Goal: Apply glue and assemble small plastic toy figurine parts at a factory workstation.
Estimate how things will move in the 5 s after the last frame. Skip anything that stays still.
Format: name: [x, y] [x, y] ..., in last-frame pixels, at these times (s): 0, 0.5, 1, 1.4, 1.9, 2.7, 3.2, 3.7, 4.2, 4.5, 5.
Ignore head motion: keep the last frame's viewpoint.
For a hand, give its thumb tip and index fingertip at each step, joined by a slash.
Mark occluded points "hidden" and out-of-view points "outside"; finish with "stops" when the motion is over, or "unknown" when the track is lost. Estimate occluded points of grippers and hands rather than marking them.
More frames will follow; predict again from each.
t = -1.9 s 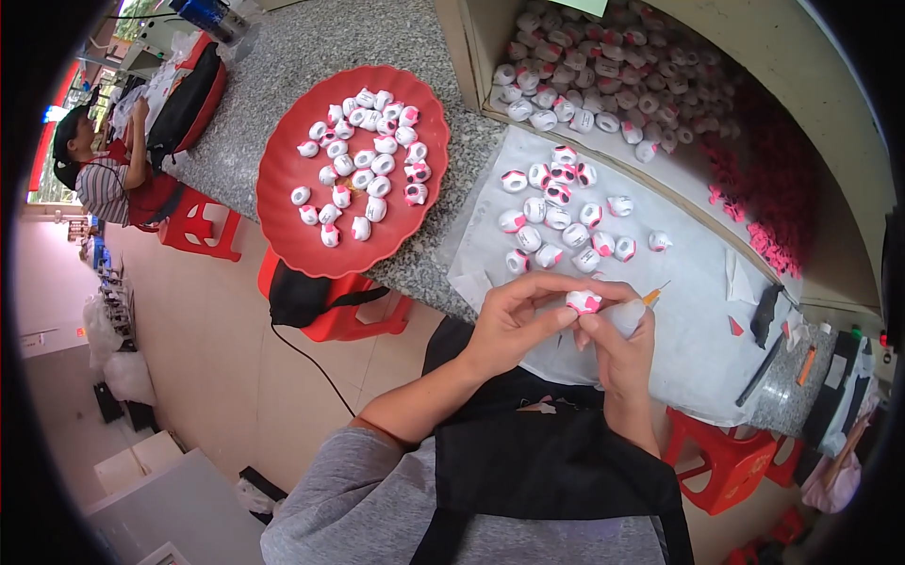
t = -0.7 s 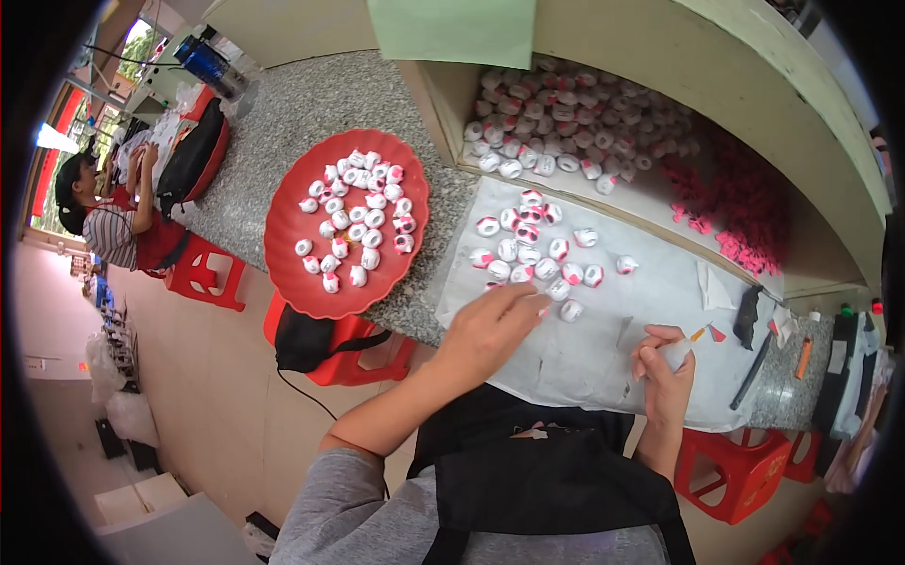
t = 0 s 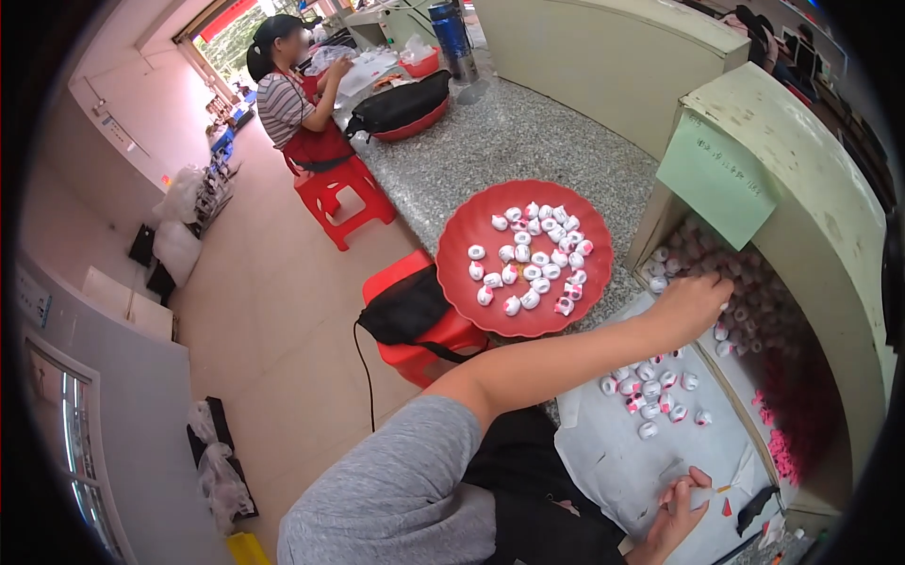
translucent glue bottle with orange nozzle: [697, 497] [678, 466] [676, 466] [690, 469] [705, 481] [669, 498] [665, 498] [660, 495] [661, 494] [658, 494] [653, 493]
white toy head with pink bow: [724, 304] [650, 445] [648, 437] [648, 415] [636, 406] [643, 425] [639, 423] stops
left hand: [710, 314]/[713, 305] [641, 455]/[664, 444] [644, 442]/[659, 431] [642, 424]/[657, 409] [626, 419]/[639, 394] [632, 440]/[649, 408] [627, 439]/[644, 408] [625, 441]/[642, 411] [624, 438]/[641, 409] [623, 443]/[641, 413] [623, 443]/[644, 418]
right hand: [682, 482]/[694, 467] [658, 454]/[670, 441] [653, 448]/[667, 440] [673, 472]/[697, 454] [696, 485]/[716, 475] [636, 502]/[682, 497] [635, 499]/[677, 499] stops

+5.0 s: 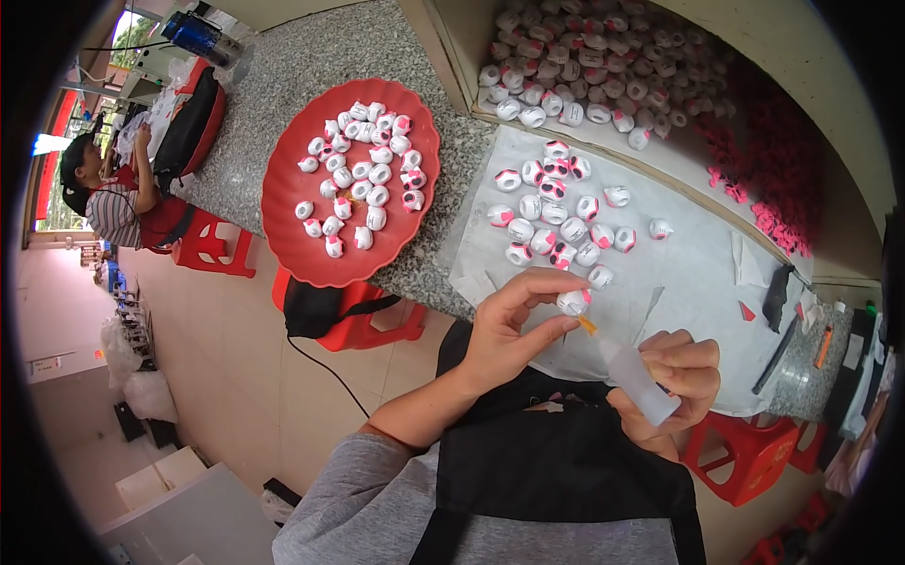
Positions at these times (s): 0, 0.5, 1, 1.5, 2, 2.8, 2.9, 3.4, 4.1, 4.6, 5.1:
translucent glue bottle with orange nozzle: [638, 383] [644, 381] [747, 207] [728, 171] [746, 203] [689, 293] [689, 293] [685, 310] [659, 329] [651, 336] [646, 342]
white toy head with pink bow: [573, 299] [575, 300] [519, 256] [543, 253] [569, 265] [632, 307] [637, 313] [596, 276] [601, 306] [608, 332] [605, 334]
tiny pink toy sunglasses: hidden hidden hidden hidden hidden hidden hidden [629, 304] [605, 317] hidden hidden
left hand: [571, 324]/[578, 285] [572, 326]/[575, 285] [528, 278]/[520, 236] [548, 276]/[545, 236] [575, 288]/[576, 244] [631, 331]/[642, 289] [634, 337]/[645, 295] [591, 304]/[597, 264] [595, 328]/[602, 290] [594, 344]/[609, 317] [594, 346]/[605, 320]
right hand: [600, 393]/[656, 376] [605, 394]/[664, 375] [727, 206]/[740, 196] [722, 173]/[729, 160] [725, 192]/[728, 191] [653, 288]/[653, 277] [653, 290]/[657, 276] [643, 307]/[651, 306] [612, 324]/[626, 313] [599, 352]/[608, 310] [598, 351]/[609, 318]

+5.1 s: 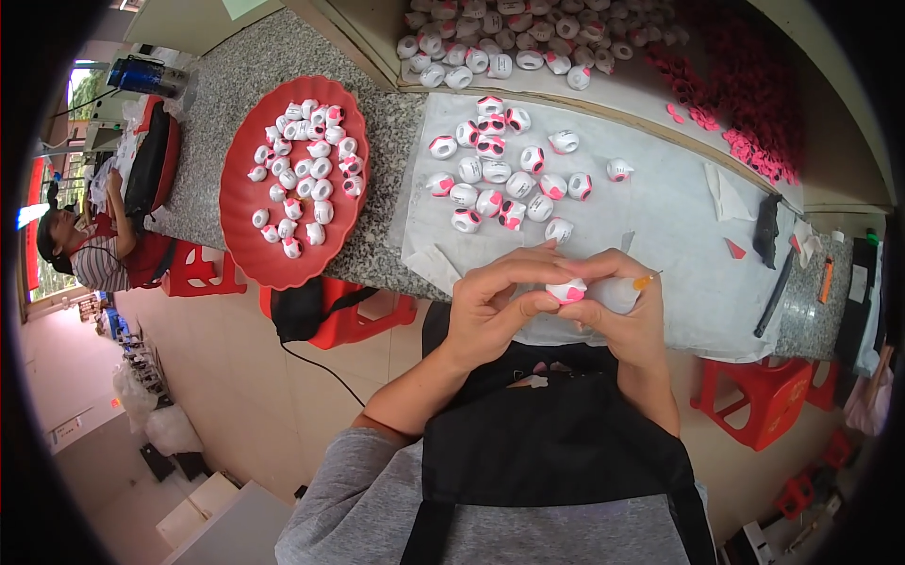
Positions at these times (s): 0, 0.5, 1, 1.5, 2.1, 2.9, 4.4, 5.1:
translucent glue bottle with orange nozzle: [617, 294] [616, 288] [625, 288] [621, 281] [609, 275] [655, 250] hidden hidden
white toy head with pink bow: [567, 290] [565, 280] [573, 277] [570, 274] [556, 264] [399, 203] [340, 206] [340, 206]
left hand: [556, 304]/[564, 275] [555, 304]/[561, 274] [560, 298]/[563, 262] [559, 295]/[561, 262] [545, 283]/[546, 250] [402, 226]/[389, 193] [546, 94]/[548, 51] [550, 53]/[552, 35]
right hand: [563, 309]/[571, 272] [567, 302]/[568, 263] [582, 294]/[574, 257] [581, 289]/[571, 252] [563, 281]/[556, 245] [613, 249]/[615, 207] unknown

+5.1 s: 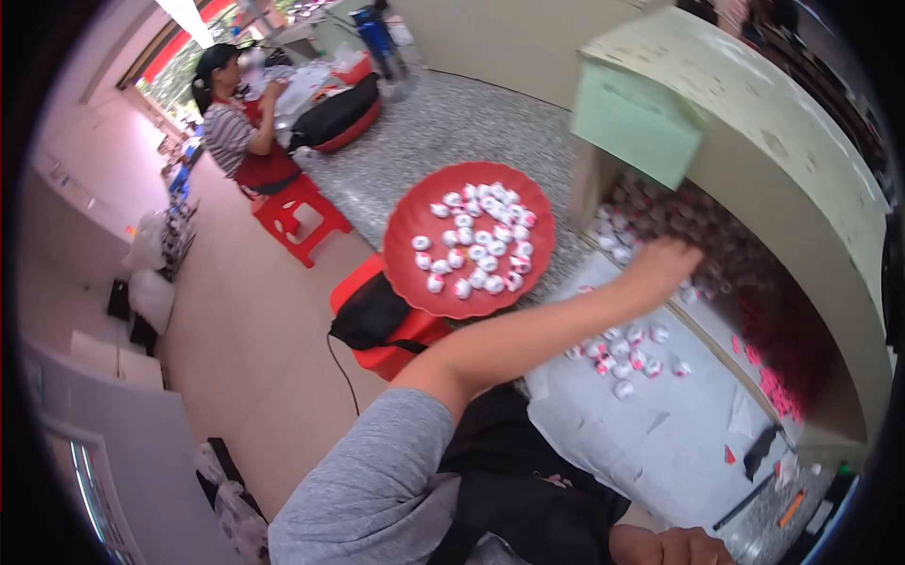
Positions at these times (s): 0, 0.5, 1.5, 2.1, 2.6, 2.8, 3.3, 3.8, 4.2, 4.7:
translucent glue bottle with orange nozzle: hidden hidden [674, 447] [689, 473] [660, 477] [657, 478] stops
white toy head with pink bow: hidden [629, 322] [616, 364] [624, 399] [623, 403] stops
left hand: [685, 270]/[693, 259] [624, 327]/[644, 305] [609, 373]/[627, 347] [615, 414]/[626, 382] [613, 419]/[626, 388] [612, 420]/[625, 388] [612, 421]/[625, 389] [612, 422]/[627, 391] [613, 427]/[628, 395] [612, 427]/[630, 399]
right hand: outside outside [672, 457]/[690, 424] [678, 477]/[703, 467] [620, 483]/[675, 474] [615, 485]/[670, 475] [612, 485]/[669, 477] [633, 478]/[675, 477] [629, 481]/[673, 477] [608, 484]/[663, 474]

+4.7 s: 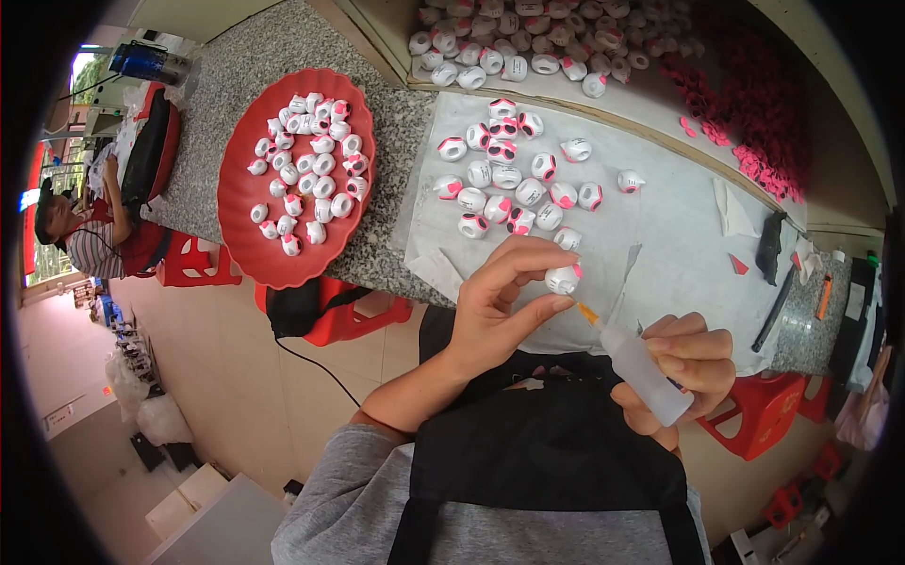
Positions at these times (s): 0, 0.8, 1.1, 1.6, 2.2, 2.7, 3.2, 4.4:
translucent glue bottle with orange nozzle: [646, 377] [699, 121] [710, 131] [688, 269] [641, 269] [647, 287] [636, 287] [616, 291]
white toy head with pink bow: [563, 278] [483, 238] [510, 228] [566, 244] [571, 272] [555, 262] [561, 272] [563, 288]
left hand: [564, 306]/[569, 263] [493, 266]/[476, 212] [508, 256]/[499, 204] [566, 268]/[568, 213] [563, 299]/[571, 247] [551, 286]/[549, 244] [552, 291]/[557, 257] [547, 302]/[559, 273]
right hand: [591, 396]/[660, 370] [690, 122]/[707, 119] [699, 130]/[708, 118] [650, 254]/[650, 252] [597, 259]/[607, 250] [593, 285]/[604, 274] [581, 288]/[593, 276] [561, 307]/[568, 271]

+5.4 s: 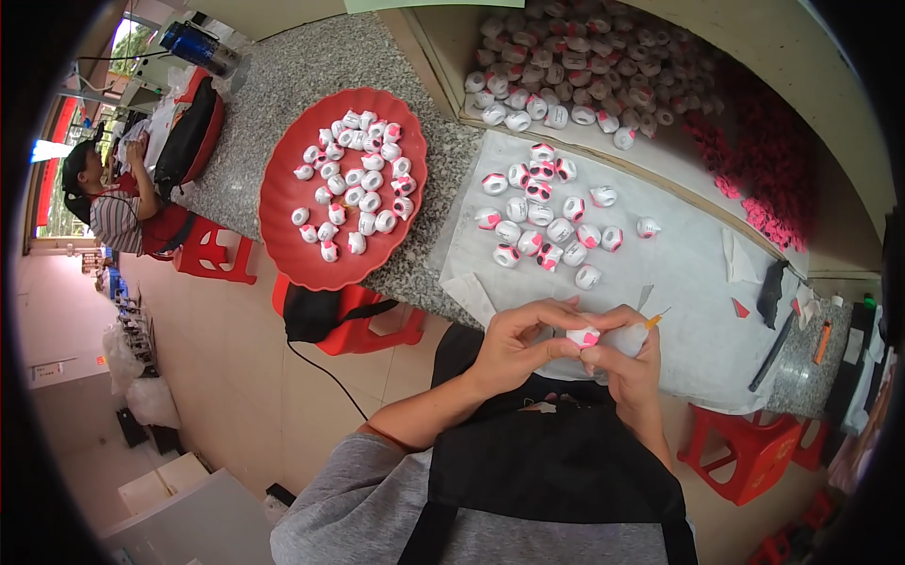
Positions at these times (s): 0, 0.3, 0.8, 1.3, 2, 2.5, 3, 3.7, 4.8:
translucent glue bottle with orange nozzle: [626, 339] [625, 343] [598, 332] [672, 335] [676, 330] [708, 336] [661, 381] [652, 384] [652, 390]
white toy head with pink bow: [583, 336] [582, 344] [519, 321] hidden hidden hidden hidden hidden hidden
white toy head with pink bow: hidden hidden hidden hidden [596, 232] [571, 286] [579, 298] [577, 304] [581, 311]
left hand: [573, 350]/[580, 323] [569, 356]/[576, 330] [504, 324]/[509, 306] [529, 134]/[539, 110] [596, 242]/[607, 218] [568, 308]/[578, 276] [576, 321]/[577, 277] [575, 326]/[576, 283] [577, 336]/[582, 290]
right hand: [587, 348]/[588, 316] [583, 355]/[586, 326] [556, 345]/[559, 300] [634, 335]/[642, 299] [672, 342]/[679, 303] [696, 348]/[717, 320] [617, 401]/[680, 371] [614, 406]/[672, 376] [611, 409]/[671, 383]

